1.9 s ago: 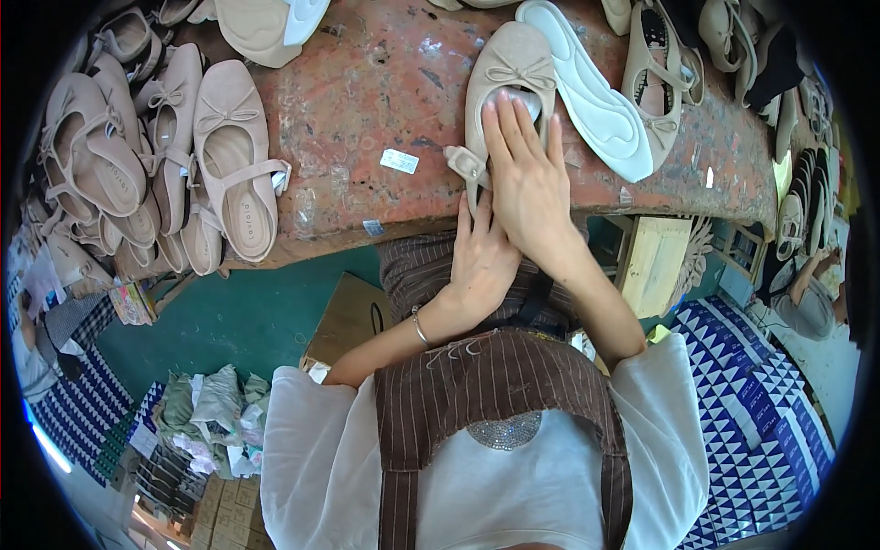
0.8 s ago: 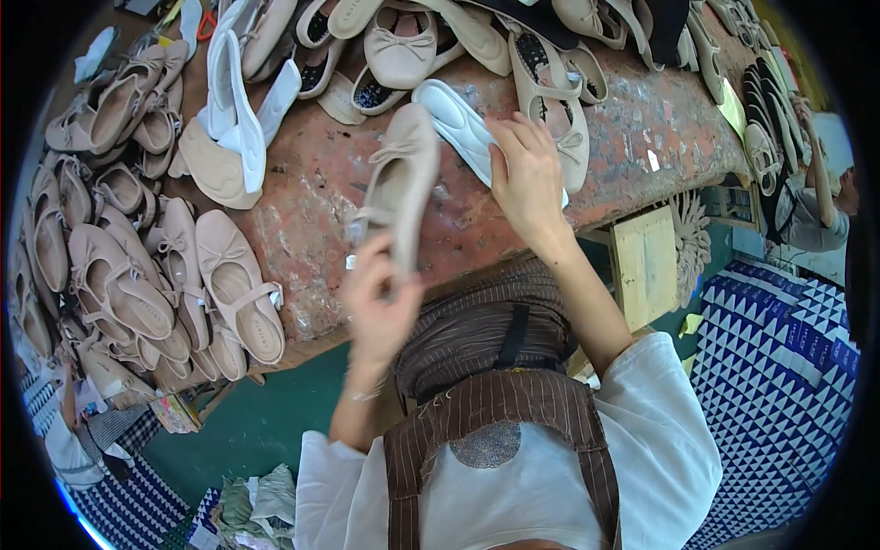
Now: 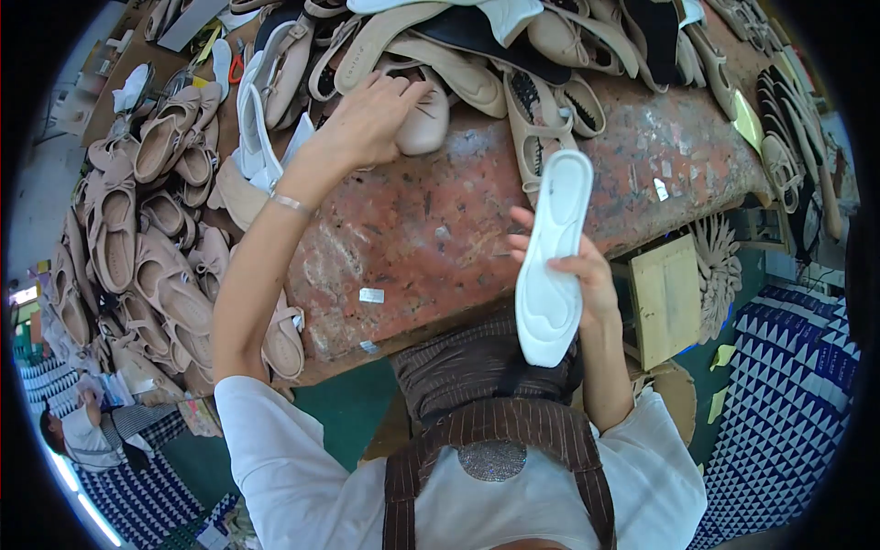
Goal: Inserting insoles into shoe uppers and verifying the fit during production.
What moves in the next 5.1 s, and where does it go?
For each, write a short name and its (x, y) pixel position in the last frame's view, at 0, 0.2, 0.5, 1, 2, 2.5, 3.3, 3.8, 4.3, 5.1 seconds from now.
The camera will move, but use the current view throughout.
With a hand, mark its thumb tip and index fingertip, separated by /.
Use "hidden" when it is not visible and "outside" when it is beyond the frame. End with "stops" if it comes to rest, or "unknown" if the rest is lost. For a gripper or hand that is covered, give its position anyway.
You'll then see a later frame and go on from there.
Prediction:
white and beige insole: (553, 258) (586, 242) (526, 256) (450, 270) (446, 276) (447, 271) (458, 260) hidden hidden hidden
beige ballet shoe with bow: (417, 107) (441, 254) (417, 271) (421, 274) (417, 278) (422, 274) (442, 224) (446, 216) (442, 220) hidden
left hand: (391, 142)/(429, 90) (499, 332)/(507, 253) (451, 297)/(425, 267) (390, 301)/(355, 281) (388, 289)/(367, 283) (365, 286)/(363, 283) (493, 322)/(477, 284) (487, 315)/(479, 288) (481, 317)/(472, 283) (137, 239)/(120, 237)
right hand: (554, 258)/(537, 205) (615, 208)/(557, 198) (523, 276)/(503, 244) (425, 290)/(410, 281) (422, 282)/(400, 282) (427, 297)/(407, 288) (463, 287)/(445, 255) (448, 215)/(439, 206) (442, 223)/(441, 210) (475, 99)/(461, 69)

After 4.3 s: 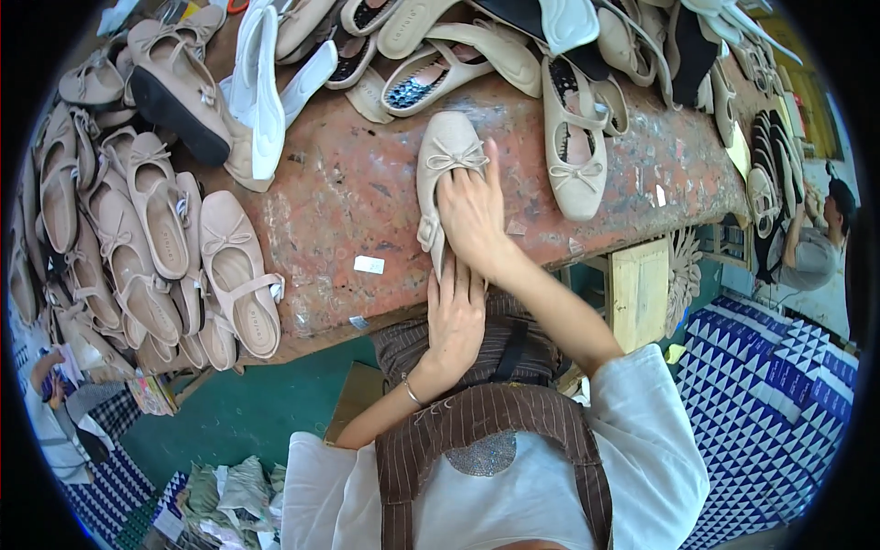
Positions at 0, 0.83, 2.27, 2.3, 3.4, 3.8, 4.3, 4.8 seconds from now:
white and beige insole: (495, 52) (502, 45) (521, 220) (519, 222) (510, 232) (616, 198) (496, 221) (427, 240)
beige ballet shoe with bow: hidden outside (312, 4) (313, 8) hidden hidden hidden hidden
beige ballet shoe with bow: hidden hidden hidden hidden outside (443, 119) (407, 250) (407, 244)
left hand: (479, 297)/(473, 262) (95, 182)/(74, 179) outside outside outside (295, 135)/(346, 53) (371, 278)/(323, 258) (377, 278)/(332, 257)
right hand: (450, 195)/(448, 181) (523, 75)/(515, 42) (541, 186)/(504, 187) (542, 185)/(505, 188) (530, 202)/(489, 202) (633, 211)/(616, 185) (462, 261)/(443, 251) (402, 266)/(386, 268)

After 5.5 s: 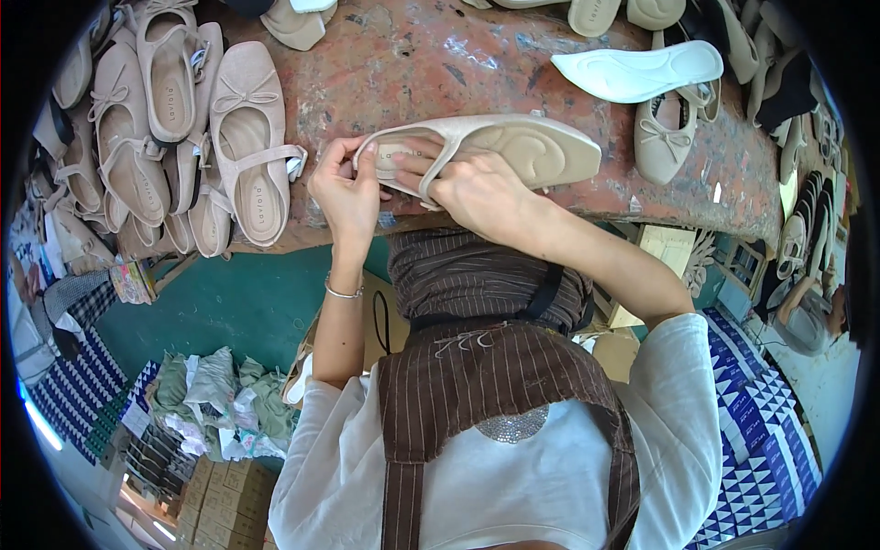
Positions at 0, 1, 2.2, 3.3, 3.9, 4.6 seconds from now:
white and beige insole: (481, 155) (488, 109) hidden hidden hidden hidden
beige ballet shoe with bow: (461, 158) (499, 107) (178, 44) hidden hidden hidden
white and beige insole: (638, 71) (638, 71) (638, 71) (694, 214) (630, 170) (499, 143)
beige ballet shoe with bow: hidden hidden hidden (635, 105) (476, 119) (462, 146)
left hand: (370, 144)/(373, 144) (513, 221)/(509, 186) (165, 196)/(158, 187) (584, 45)/(608, 49) (395, 138)/(422, 96) (423, 177)/(357, 133)
right hand: (441, 195)/(408, 175) (502, 120)/(498, 86) (631, 109)/(639, 94) (716, 216)/(701, 178) (615, 187)/(610, 153) (468, 164)/(449, 157)

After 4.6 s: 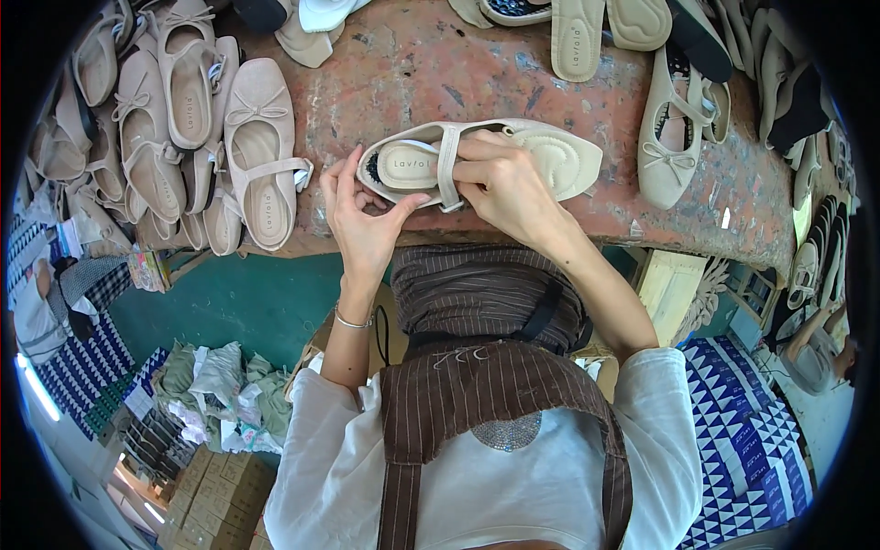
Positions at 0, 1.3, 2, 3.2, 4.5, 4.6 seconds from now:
white and beige insole: (492, 164) (479, 165) (524, 189) hidden hidden hidden
beige ballet shoe with bow: (461, 165) (464, 164) (526, 135) (514, 121) hidden hidden
white and beige insole: (639, 19) (639, 19) (639, 19) (639, 19) (690, 196) (680, 191)
beige ballet shoe with bow: (698, 37) (698, 37) (698, 37) (698, 37) outside outside
left hand: (421, 194)/(360, 149) (376, 147)/(378, 149) (533, 265)/(537, 221) (527, 238)/(525, 209) (691, 36)/(733, 28) unknown
right hand: (463, 183)/(444, 176) (460, 202)/(431, 181) (517, 223)/(517, 192) (499, 131)/(505, 128) (736, 189)/(714, 145) (732, 187)/(708, 144)

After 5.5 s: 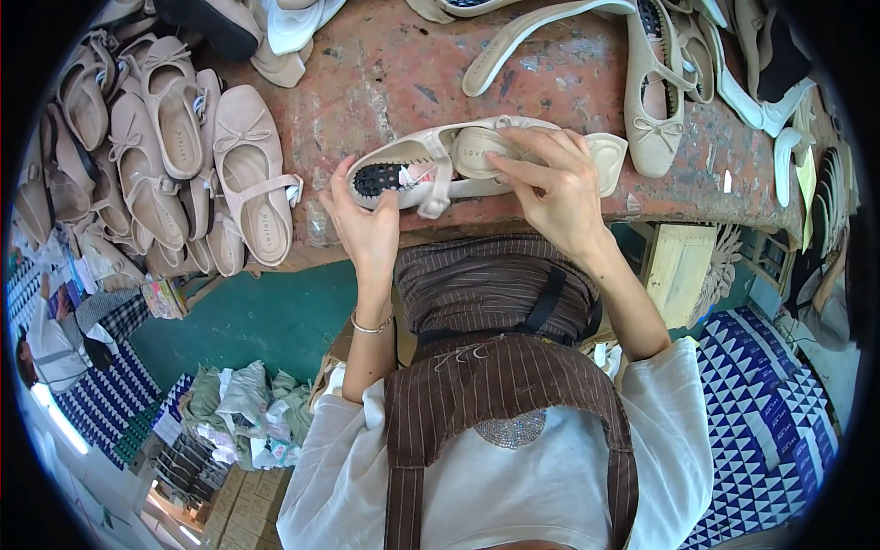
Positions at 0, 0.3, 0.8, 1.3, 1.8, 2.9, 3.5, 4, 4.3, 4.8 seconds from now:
white and beige insole: (539, 158) (519, 161) (486, 164) (477, 165) (450, 160) (451, 166) (459, 167) (454, 173) (460, 144) (482, 127)
beige ballet shoe with bow: (447, 165) (446, 173) (437, 168) (424, 166) (410, 162) (406, 166) (414, 167) (419, 174) (428, 158) (482, 153)
left hand: (385, 190)/(348, 156) (422, 205)/(333, 155) (425, 200)/(360, 164) (413, 192)/(366, 159) (414, 197)/(367, 158) (387, 170)/(372, 169) (384, 169)/(372, 169) (360, 169)/(358, 166) (370, 174)/(361, 168) (498, 215)/(496, 187)
right hand: (514, 176)/(496, 159) (493, 189)/(476, 172) (457, 189)/(444, 175) (461, 186)/(443, 172) (430, 175)/(411, 170) (434, 183)/(419, 177) (435, 193)/(426, 182) (427, 205)/(408, 182) (464, 184)/(446, 172) (514, 169)/(526, 117)

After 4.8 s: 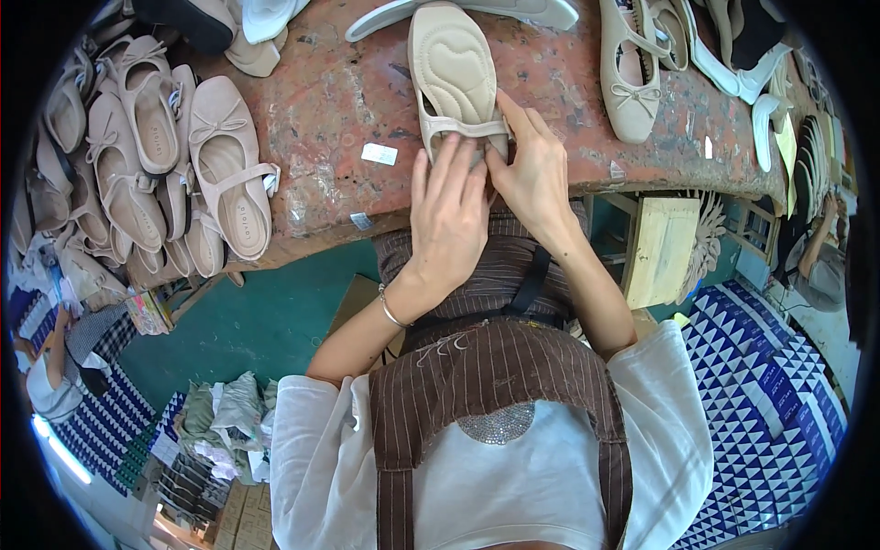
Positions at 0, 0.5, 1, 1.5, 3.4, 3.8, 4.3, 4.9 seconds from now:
white and beige insole: (459, 103) (458, 103) (447, 135) (441, 95) hidden hidden hidden hidden
beige ballet shoe with bow: (462, 124) (459, 121) (456, 94) (459, 95) hidden hidden hidden hidden
white and beige insole: (474, 5) (474, 5) (474, 5) (474, 5) (600, 81) (666, 131) (480, 133) (439, 129)
beige ballet shoe with bow: hidden hidden hidden hidden outside outside (430, 128) (416, 129)
left hand: (480, 193)/(477, 164) (489, 181)/(481, 134) (498, 200)/(495, 159) (493, 214)/(488, 177) unknown
right hand: (494, 146)/(503, 93) (457, 78)/(506, 14) (461, 147)/(456, 99) (459, 96)/(446, 71) (610, 70)/(567, 30) (666, 108)/(640, 80) (466, 153)/(448, 139) (424, 150)/(411, 141)

